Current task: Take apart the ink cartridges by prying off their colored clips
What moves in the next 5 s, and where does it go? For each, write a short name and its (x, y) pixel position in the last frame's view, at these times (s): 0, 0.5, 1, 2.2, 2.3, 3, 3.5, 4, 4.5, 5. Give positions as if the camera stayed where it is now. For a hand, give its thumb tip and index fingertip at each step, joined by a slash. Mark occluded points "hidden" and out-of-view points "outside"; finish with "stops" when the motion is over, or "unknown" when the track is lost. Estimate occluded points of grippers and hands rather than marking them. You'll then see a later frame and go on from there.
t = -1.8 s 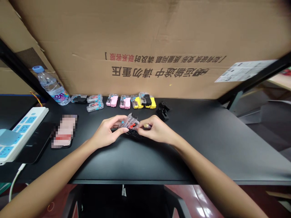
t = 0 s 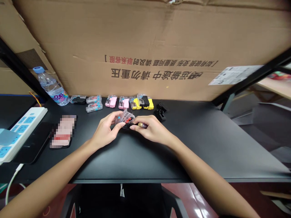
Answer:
purple screwdriver: (142, 125) (144, 126) (145, 127) (165, 108) (158, 107) (150, 106) (144, 129) (148, 119) (144, 120) (147, 124)
clear cartridge: (126, 118) (125, 120) (126, 120) (103, 117) (102, 118) (99, 114) (97, 113) stops
black clip: (129, 126) (130, 131) (130, 130) (159, 111) hidden hidden hidden hidden hidden hidden
clear cartridge: (141, 99) (141, 99) (141, 99) (141, 99) (141, 99) (138, 95) (117, 116) (120, 127) (120, 131) (121, 130)
black clip: (146, 102) (146, 102) (146, 102) (146, 102) (146, 102) (146, 100) (129, 122) (131, 133) (132, 135) (132, 135)
left hand: (124, 123)/(124, 114) (125, 126)/(126, 117) (124, 126)/(125, 116) (106, 118)/(103, 117) (105, 118)/(101, 117) (103, 113)/(105, 112) (119, 120)/(119, 116) (126, 136)/(122, 130) (129, 141)/(124, 134) (129, 141)/(130, 128)
right hand: (130, 127)/(132, 129) (133, 126)/(142, 134) (134, 125)/(145, 134) (160, 107)/(162, 107) (156, 107)/(155, 102) (146, 104)/(146, 96) (133, 128)/(131, 122) (140, 121)/(136, 121) (139, 118)/(141, 122) (141, 127)/(139, 127)

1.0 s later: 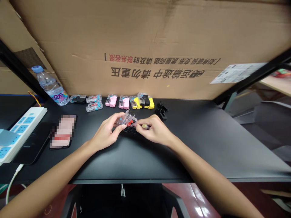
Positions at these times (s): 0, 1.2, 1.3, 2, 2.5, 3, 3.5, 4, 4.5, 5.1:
purple screwdriver: (145, 127) (166, 107) (159, 106) (150, 105) (145, 129) (149, 119) (145, 120) (148, 124) (146, 124) (142, 123)
clear cartridge: (127, 120) (103, 117) (102, 117) (100, 114) (97, 113) stops
black clip: (130, 130) (160, 110) hidden hidden hidden hidden hidden hidden hidden hidden
clear cartridge: (142, 99) (142, 99) (142, 99) (139, 94) (117, 115) (120, 127) (121, 131) stops
black clip: (146, 101) (146, 101) (146, 101) (147, 99) (130, 121) (132, 133) stops
left hand: (125, 125)/(125, 116) (106, 118)/(103, 117) (105, 117)/(101, 117) (103, 113)/(105, 112) (119, 120)/(120, 115) (127, 136)/(122, 129) (129, 141)/(125, 134) (129, 141)/(131, 128) stops
right hand: (135, 125)/(146, 133) (161, 107)/(163, 106) (156, 106)/(156, 101) (147, 103)/(147, 96) (134, 127)/(132, 122) (141, 121)/(137, 121) (140, 118)/(142, 121) (141, 127)/(140, 127) (139, 126)/(138, 127) (135, 128)/(137, 128)

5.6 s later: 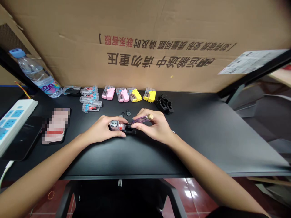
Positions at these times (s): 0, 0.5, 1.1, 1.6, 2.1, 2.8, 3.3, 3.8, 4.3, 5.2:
purple screwdriver: (141, 120) (142, 118) (142, 119) (140, 122) (140, 122) (144, 120) (149, 113) (147, 110) (141, 115) (142, 113)
clear cartridge: (117, 125) (116, 124) (117, 123) (116, 124) (116, 124) (115, 122) (115, 123) (105, 111) (103, 107) (113, 107)
black clip: (130, 130) (129, 126) (129, 126) (129, 127) (128, 127) (128, 124) (128, 125) (119, 112) (117, 110) (124, 115)
left hand: (126, 135)/(127, 124) (125, 131)/(126, 120) (125, 131)/(126, 120) (125, 132)/(125, 121) (126, 133)/(126, 122) (124, 128)/(125, 119) (124, 130)/(125, 119) (118, 117)/(111, 103) (115, 112)/(105, 97) (119, 115)/(116, 104)
right hand: (131, 126)/(135, 122) (136, 120)/(133, 122) (135, 121)/(133, 123) (132, 129)/(133, 125) (133, 128)/(130, 125) (135, 124)/(134, 121) (140, 114)/(138, 114) (140, 110)/(141, 114) (133, 118)/(134, 122) (137, 115)/(133, 114)

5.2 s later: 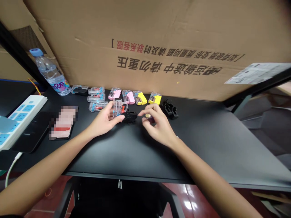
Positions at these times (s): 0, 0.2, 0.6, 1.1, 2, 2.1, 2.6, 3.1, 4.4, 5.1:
purple screwdriver: (148, 116) (144, 120) (145, 123) (154, 128) (153, 131) (153, 131) (157, 120) (167, 111) (126, 102) (145, 107)
clear cartridge: (120, 108) (123, 111) (128, 114) (128, 117) (132, 123) (131, 122) (110, 98) (106, 106) (120, 112) (122, 106)
black clip: (130, 117) (133, 120) (134, 124) (136, 126) (137, 132) (136, 130) (143, 119) (159, 113) hidden hidden
cartridge with pink clip: (115, 94) (115, 94) (115, 94) (115, 94) (115, 94) (115, 94) (115, 94) (115, 94) (117, 95) (134, 98)
cartridge with pink clip: (128, 97) (128, 97) (128, 97) (128, 97) (128, 97) (128, 97) (128, 97) (128, 97) (128, 93) (145, 97)
cartridge with yellow clip: (140, 98) (140, 98) (140, 98) (140, 98) (140, 98) (140, 98) (140, 98) (140, 98) hidden (156, 97)
cartridge with yellow clip: (155, 99) (155, 99) (155, 99) (155, 99) (155, 99) (155, 99) (155, 99) (155, 99) (155, 99) (167, 99)
left hand: (125, 116)/(122, 106) (128, 120)/(127, 109) (130, 123)/(130, 114) (130, 125)/(132, 117) (131, 129)/(135, 123) (131, 128)/(134, 121) (111, 103)/(108, 91) (108, 106)/(104, 104) (118, 119)/(122, 121) (117, 115)/(123, 111)
right hand: (143, 117)/(139, 116) (135, 123)/(135, 118) (133, 127)/(135, 125) (137, 124)/(138, 120) (140, 126)/(141, 134) (139, 126)/(141, 133) (147, 118)/(149, 123) (165, 111)/(165, 114) (128, 101)/(117, 98) (146, 107)/(136, 100)

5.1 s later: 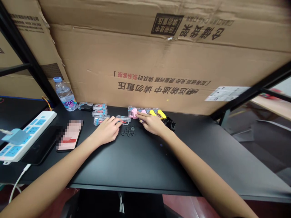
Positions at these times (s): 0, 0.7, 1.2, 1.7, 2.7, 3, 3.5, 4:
purple screwdriver: (143, 121) (174, 113) (165, 122) (138, 124) (137, 126) (137, 125) (142, 131) (145, 139)
clear cartridge: (123, 120) (117, 108) stops
cartridge with pink clip: (133, 113) (134, 112) (134, 112) (133, 112) (135, 118) (134, 118) (134, 127) (127, 135)
left hand: (119, 128)/(124, 124) (118, 122)/(119, 113) (118, 123)/(117, 111) (118, 122)/(116, 108) (132, 140)/(135, 131) (133, 141)/(136, 132) (129, 127)/(134, 123) (128, 141)/(124, 133)
right hand: (143, 121)/(135, 115) (165, 113)/(168, 116) (159, 124)/(161, 121) (138, 123)/(134, 114) (134, 125)/(134, 119) (133, 124)/(135, 119) (132, 132)/(132, 125) (136, 142)/(134, 140)

